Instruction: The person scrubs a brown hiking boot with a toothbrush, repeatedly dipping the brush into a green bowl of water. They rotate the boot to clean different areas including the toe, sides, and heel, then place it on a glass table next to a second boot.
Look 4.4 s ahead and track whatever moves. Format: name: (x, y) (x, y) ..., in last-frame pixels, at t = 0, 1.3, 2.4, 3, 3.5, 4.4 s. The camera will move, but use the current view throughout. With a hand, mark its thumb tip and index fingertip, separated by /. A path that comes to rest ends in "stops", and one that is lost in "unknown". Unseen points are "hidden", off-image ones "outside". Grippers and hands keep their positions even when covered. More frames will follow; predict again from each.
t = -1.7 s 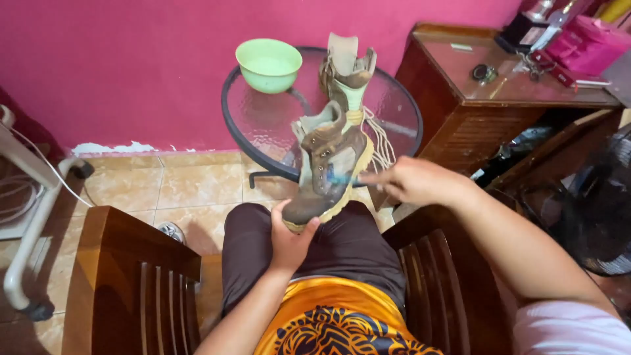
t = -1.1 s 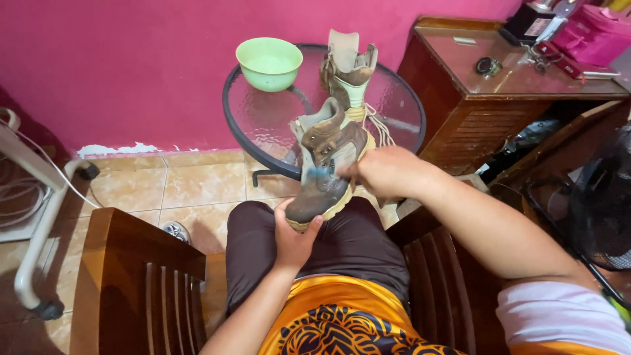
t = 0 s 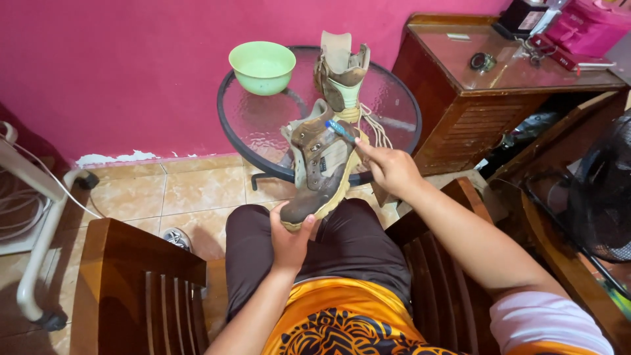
blue toothbrush: (348, 136) (326, 133) (352, 129) (368, 136) (363, 137) (350, 158)
right hand: (370, 161)/(357, 144) (354, 154)/(336, 139) (374, 159)/(361, 138) (385, 162)/(371, 142) (380, 164)/(366, 146) (389, 166)/(362, 158)

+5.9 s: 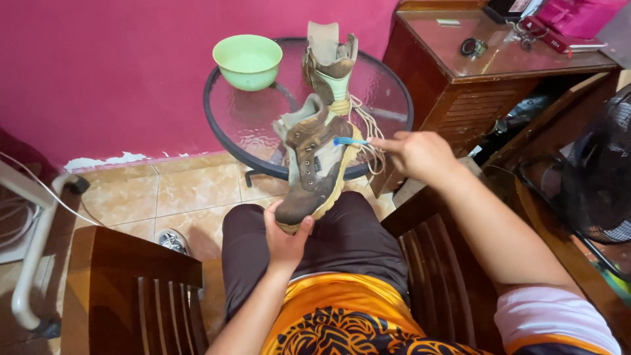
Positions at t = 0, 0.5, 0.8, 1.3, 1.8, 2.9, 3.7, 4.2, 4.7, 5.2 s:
blue toothbrush: (359, 143) (352, 146) (362, 135) (342, 153) (331, 180) (352, 163) (362, 130) (359, 128) (355, 137) (349, 153)
left hand: (314, 216)/(282, 199) (311, 212)/(281, 197) (312, 211)/(282, 196) (312, 212)/(283, 197) (316, 215)/(283, 198) (316, 216)/(282, 199) (308, 214)/(283, 201) (301, 215)/(277, 202) stops
right hand: (394, 154)/(374, 147) (382, 160)/(363, 151) (393, 147)/(375, 139) (374, 165)/(352, 156) (365, 183)/(341, 180) (389, 167)/(366, 163) (389, 146)/(373, 133) (381, 148)/(364, 134) (384, 153)/(372, 151) (377, 163)/(359, 156)

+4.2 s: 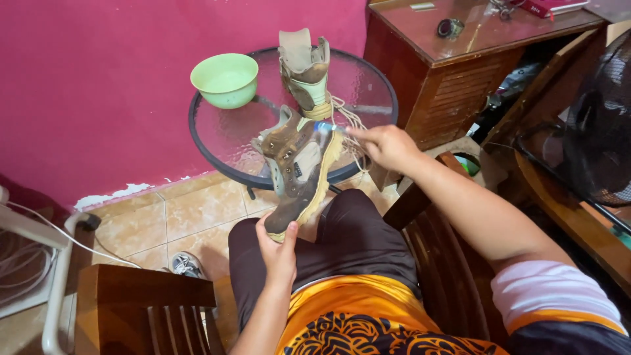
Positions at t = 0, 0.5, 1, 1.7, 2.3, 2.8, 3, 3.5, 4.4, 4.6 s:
blue toothbrush: (340, 129) (338, 138) (334, 155) (339, 138) (337, 136) (330, 145) (333, 130) (330, 132) (336, 133) (336, 132)
right hand: (365, 145)/(346, 134) (369, 150)/(357, 150) (363, 161)/(344, 157) (365, 151)/(348, 142) (364, 148)/(346, 138) (361, 157)/(343, 148) (361, 151)/(341, 136) (355, 152)/(338, 136) (360, 150)/(342, 137) (363, 149)/(346, 138)

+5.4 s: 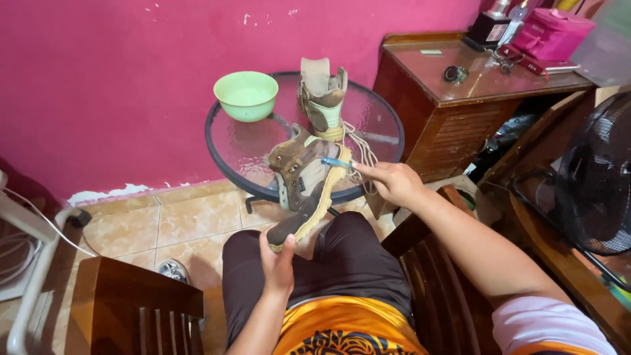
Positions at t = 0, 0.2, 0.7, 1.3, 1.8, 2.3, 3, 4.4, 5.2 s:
blue toothbrush: (346, 165) (348, 160) (353, 152) (328, 159) (337, 150) (331, 156) (350, 149) (342, 144) (339, 148)
left hand: (290, 237)/(277, 226) (288, 236)/(277, 227) (294, 236)/(278, 227) (305, 234)/(282, 224) (305, 233)/(281, 223) (307, 235)/(281, 225) (310, 248)/(285, 236) (307, 234)/(281, 222) (310, 235)/(284, 223)
right hand: (374, 177)/(356, 165) (374, 170)/(353, 161) (374, 173)/(363, 164) (354, 180)/(335, 164) (362, 170)/(346, 156) (358, 177)/(341, 160) (375, 170)/(360, 158) (367, 165)/(352, 154) (368, 173)/(349, 158)

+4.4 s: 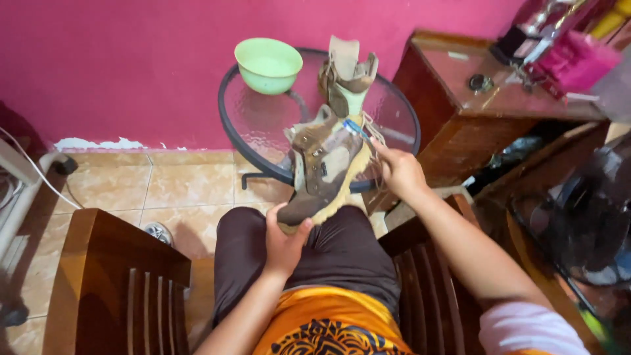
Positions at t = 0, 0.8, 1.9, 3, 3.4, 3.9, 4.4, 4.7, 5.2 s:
blue toothbrush: (363, 134) (359, 138) (358, 147) (367, 147) (366, 154) (366, 152) (355, 166) (360, 164) (362, 153)
right hand: (384, 160)/(371, 146) (383, 168)/(368, 150) (381, 181)/(367, 155) (391, 170)/(378, 153) (393, 170)/(373, 159) (387, 164)/(375, 152) (380, 168)/(384, 166) (380, 170)/(387, 171) (380, 163)/(384, 163)

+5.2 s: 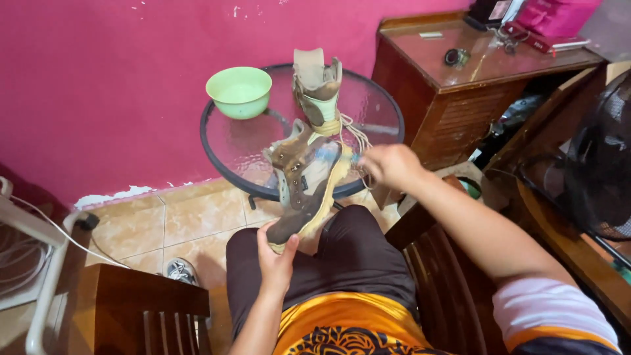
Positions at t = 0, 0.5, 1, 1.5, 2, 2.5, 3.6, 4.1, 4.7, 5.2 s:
brown hiking boot: (307, 181) (305, 183) (304, 182) (305, 183) (304, 182) (305, 179) (305, 182) (307, 180) (277, 174) (279, 171)
blue toothbrush: (342, 157) (358, 148) (336, 180) (342, 170) (329, 205) (333, 194) (333, 187) (362, 107) (250, 85) (264, 72)
left hand: (301, 232)/(278, 221) (299, 231)/(278, 223) (302, 230)/(281, 222) (303, 233)/(281, 226) (303, 234)/(281, 228) (304, 231)/(279, 224) (304, 234)/(280, 228) (298, 233)/(276, 224) (265, 231)/(248, 219) (264, 229)/(250, 219)
right hand: (361, 163)/(366, 162) (376, 159)/(380, 159) (356, 185)/(360, 185) (361, 179)/(364, 175) (349, 205)/(353, 200) (356, 198)/(362, 196) (355, 189)/(358, 184) (382, 125)/(377, 121) (260, 68)/(261, 73) (285, 79)/(285, 78)

